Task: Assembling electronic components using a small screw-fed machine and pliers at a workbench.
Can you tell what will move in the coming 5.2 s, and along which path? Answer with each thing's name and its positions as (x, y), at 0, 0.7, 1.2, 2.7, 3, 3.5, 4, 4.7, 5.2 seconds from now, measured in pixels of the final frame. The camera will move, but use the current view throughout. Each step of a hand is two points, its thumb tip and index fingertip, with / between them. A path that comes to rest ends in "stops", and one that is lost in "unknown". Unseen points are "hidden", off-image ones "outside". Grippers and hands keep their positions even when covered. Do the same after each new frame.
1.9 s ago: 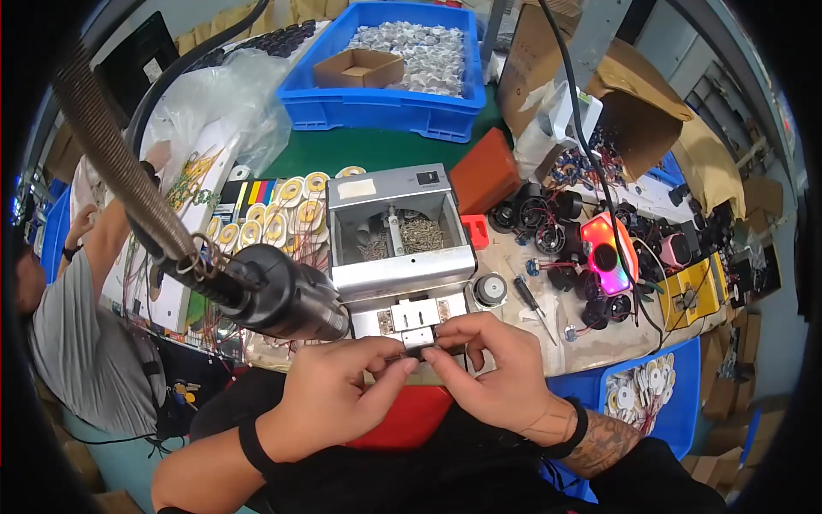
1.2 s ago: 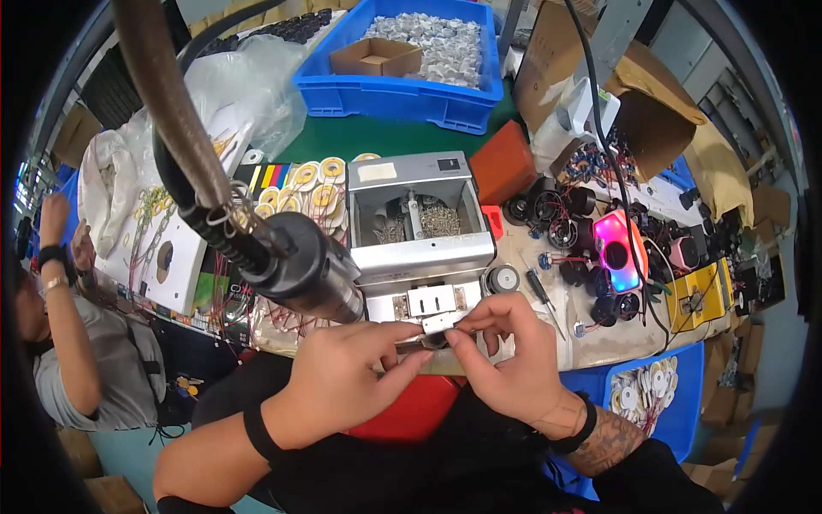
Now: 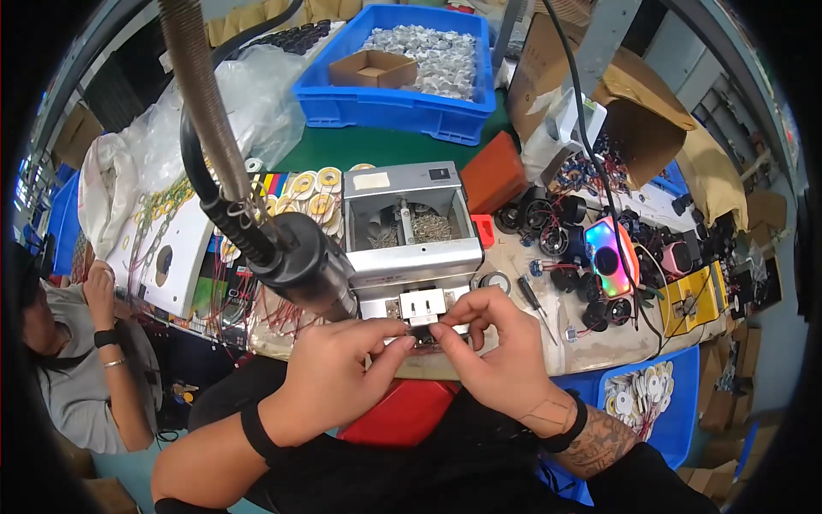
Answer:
left hand: (408, 347)/(401, 335) (401, 339)/(396, 328) (406, 342)/(398, 336) (403, 338)/(398, 337) (404, 338)/(399, 339) (403, 340)/(398, 339) (402, 337)/(397, 337) (362, 342)/(353, 352) (332, 352)/(324, 356)
right hand: (438, 332)/(455, 317) (443, 339)/(458, 314) (440, 331)/(465, 312) (445, 326)/(477, 309) (439, 328)/(482, 311) (440, 330)/(479, 312) (439, 331)/(475, 312) (547, 288)/(562, 280) (578, 360)/(579, 353)

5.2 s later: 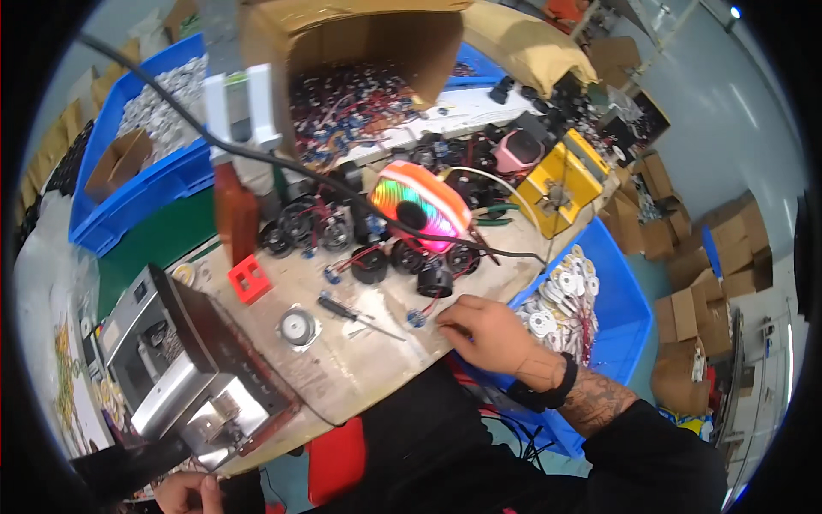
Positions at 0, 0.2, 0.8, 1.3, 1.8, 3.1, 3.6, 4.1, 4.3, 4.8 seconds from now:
tiny screw: hidden hidden hidden hidden (291, 436) (240, 492) (265, 489) (290, 486) (279, 474) (213, 436)
left hand: (208, 477)/(210, 479) (204, 476)/(205, 480) outside (210, 508)/(219, 511) (307, 501)/(308, 495) (239, 490)/(245, 486) (272, 494)/(278, 486) (287, 483)/(299, 488) (272, 477)/(292, 491) (245, 458)/(228, 458)
right hand: (447, 332)/(443, 323) (441, 335)/(436, 327) (327, 361)/(321, 353) (296, 347)/(302, 340) (300, 439)/(285, 415) (252, 501)/(222, 497) (287, 504)/(264, 506) (310, 496)/(283, 492) (294, 483)/(284, 476) (235, 435)/(205, 427)

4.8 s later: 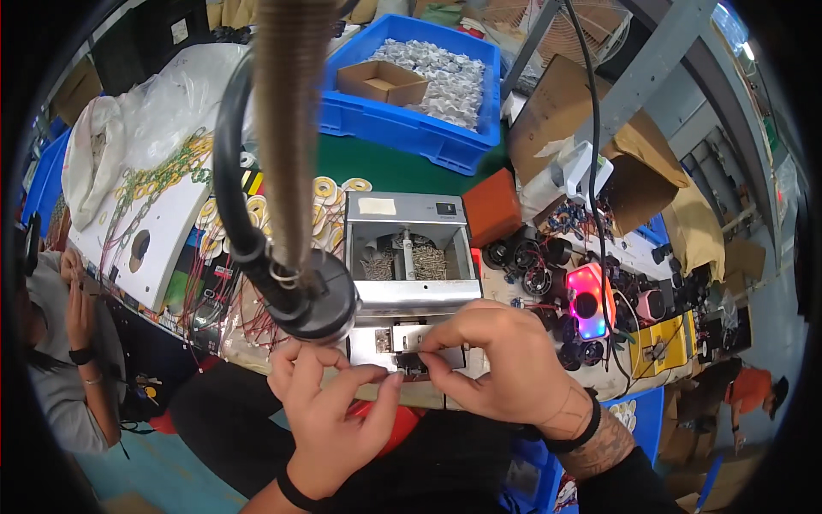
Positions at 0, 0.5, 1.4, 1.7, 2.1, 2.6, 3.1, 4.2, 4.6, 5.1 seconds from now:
left hand: (386, 383)/(378, 373) (401, 370)/(391, 363) (404, 370)/(395, 365) (405, 370)/(396, 365) (406, 369)/(398, 364) (405, 369)/(396, 364) (405, 366)/(396, 362) (409, 368)/(402, 362) (411, 367)/(401, 359) (416, 366)/(406, 358)
right hand: (433, 361)/(437, 339) (428, 348)/(426, 328) (419, 359)/(405, 342) (420, 365)/(397, 342) (433, 350)/(416, 333) (436, 350)/(415, 333) (437, 345)/(420, 332) (439, 348)/(419, 332) (437, 348)/(428, 335) (438, 353)/(440, 339)

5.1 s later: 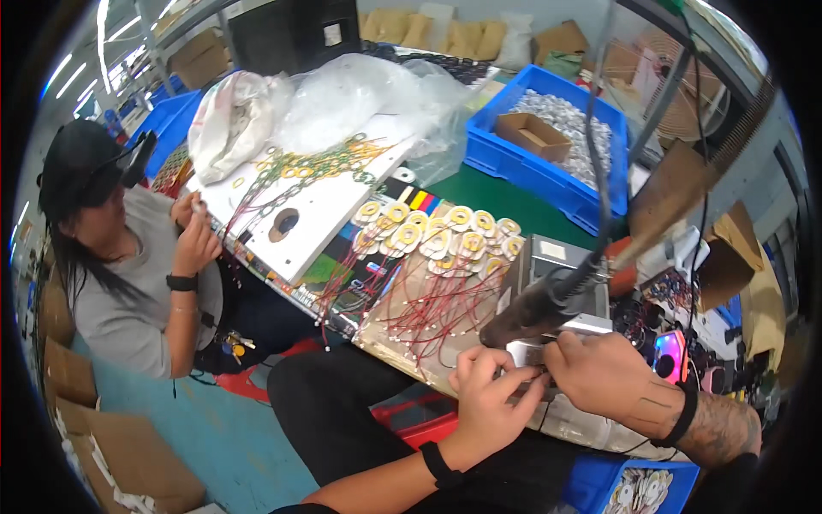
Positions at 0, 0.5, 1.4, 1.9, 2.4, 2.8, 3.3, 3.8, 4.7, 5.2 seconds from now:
left hand: (537, 382)/(534, 373) (519, 377)/(513, 370) (510, 382)/(506, 370) (517, 382)/(512, 372) (521, 384)/(513, 376) (523, 386)/(518, 376) stops
right hand: (560, 372)/(565, 361) (624, 330)/(636, 328) (564, 389)/(569, 386) (581, 386)/(585, 381) (574, 370)/(578, 356) (563, 372)/(571, 357) (571, 371)/(570, 351) (565, 365)/(569, 354) (562, 371)/(563, 352) (560, 371)/(563, 363)

